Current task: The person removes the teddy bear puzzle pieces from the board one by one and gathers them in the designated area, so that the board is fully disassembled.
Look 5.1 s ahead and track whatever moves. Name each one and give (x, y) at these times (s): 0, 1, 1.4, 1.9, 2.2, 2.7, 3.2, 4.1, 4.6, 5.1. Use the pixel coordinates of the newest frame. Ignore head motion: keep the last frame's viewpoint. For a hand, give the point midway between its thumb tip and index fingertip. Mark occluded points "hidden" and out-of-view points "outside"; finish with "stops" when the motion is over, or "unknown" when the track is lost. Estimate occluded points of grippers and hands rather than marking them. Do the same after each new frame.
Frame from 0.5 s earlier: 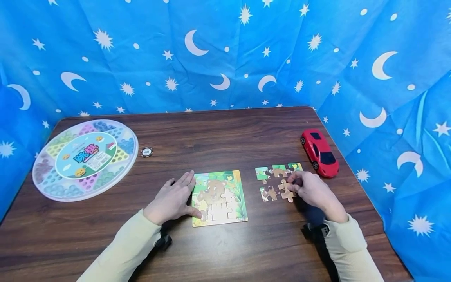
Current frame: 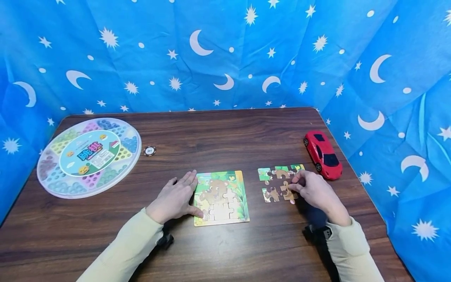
green and brown edge puzzle piece: (235, 192) (235, 192) (233, 192) (231, 194) (233, 191) (306, 182) (309, 188) stops
right hand: (293, 184) (237, 193) (237, 197) (239, 196) (244, 188) (312, 178) (317, 183) (314, 184) stops

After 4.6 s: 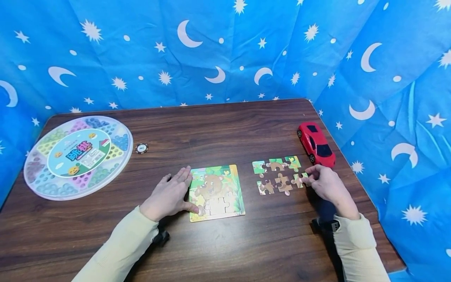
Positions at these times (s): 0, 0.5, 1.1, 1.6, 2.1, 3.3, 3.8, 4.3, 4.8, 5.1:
right hand: (307, 175) (306, 174) (262, 176) (209, 201) (202, 206) stops

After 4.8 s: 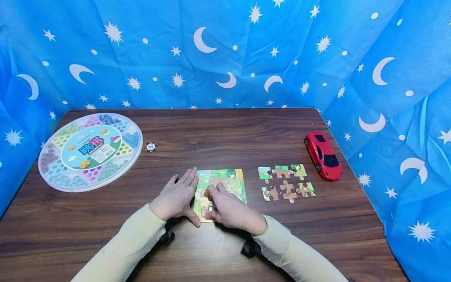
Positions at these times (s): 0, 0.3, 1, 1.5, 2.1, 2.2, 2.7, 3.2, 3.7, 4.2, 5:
yellow-green corner puzzle piece with bear paw: (206, 208) (207, 210) (246, 198) (275, 213) (276, 212) (276, 212) (276, 212) (276, 210) stops
right hand: (207, 205) (207, 205) (250, 194) (281, 209) (281, 208) (281, 208) (282, 208) (257, 200) (222, 207) (225, 209) (226, 210)

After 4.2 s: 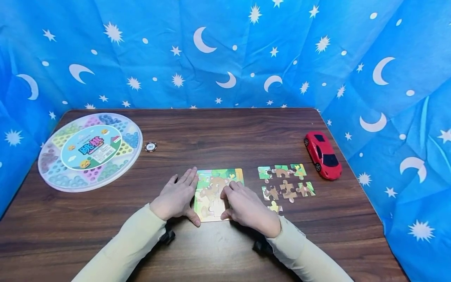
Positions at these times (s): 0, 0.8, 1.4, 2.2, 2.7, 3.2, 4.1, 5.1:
pink and brown edge puzzle piece: (219, 209) (219, 209) (219, 209) (219, 209) (219, 208) (220, 208) (261, 188) (298, 213)
right hand: (225, 209) (226, 209) (226, 209) (226, 208) (226, 209) (228, 207) (269, 188) (303, 206)

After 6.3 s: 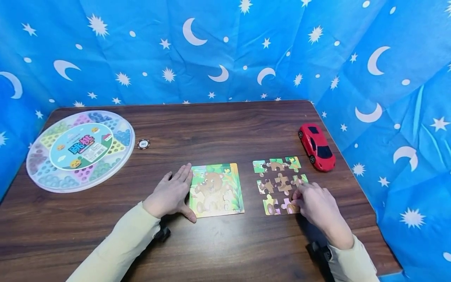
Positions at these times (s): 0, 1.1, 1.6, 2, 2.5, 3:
green leafy corner puzzle piece: (232, 202) (232, 202) (231, 202) (231, 201) (238, 198) (318, 199)
right hand: (298, 202) (235, 202) (237, 203) (238, 201) (249, 196) (323, 196)

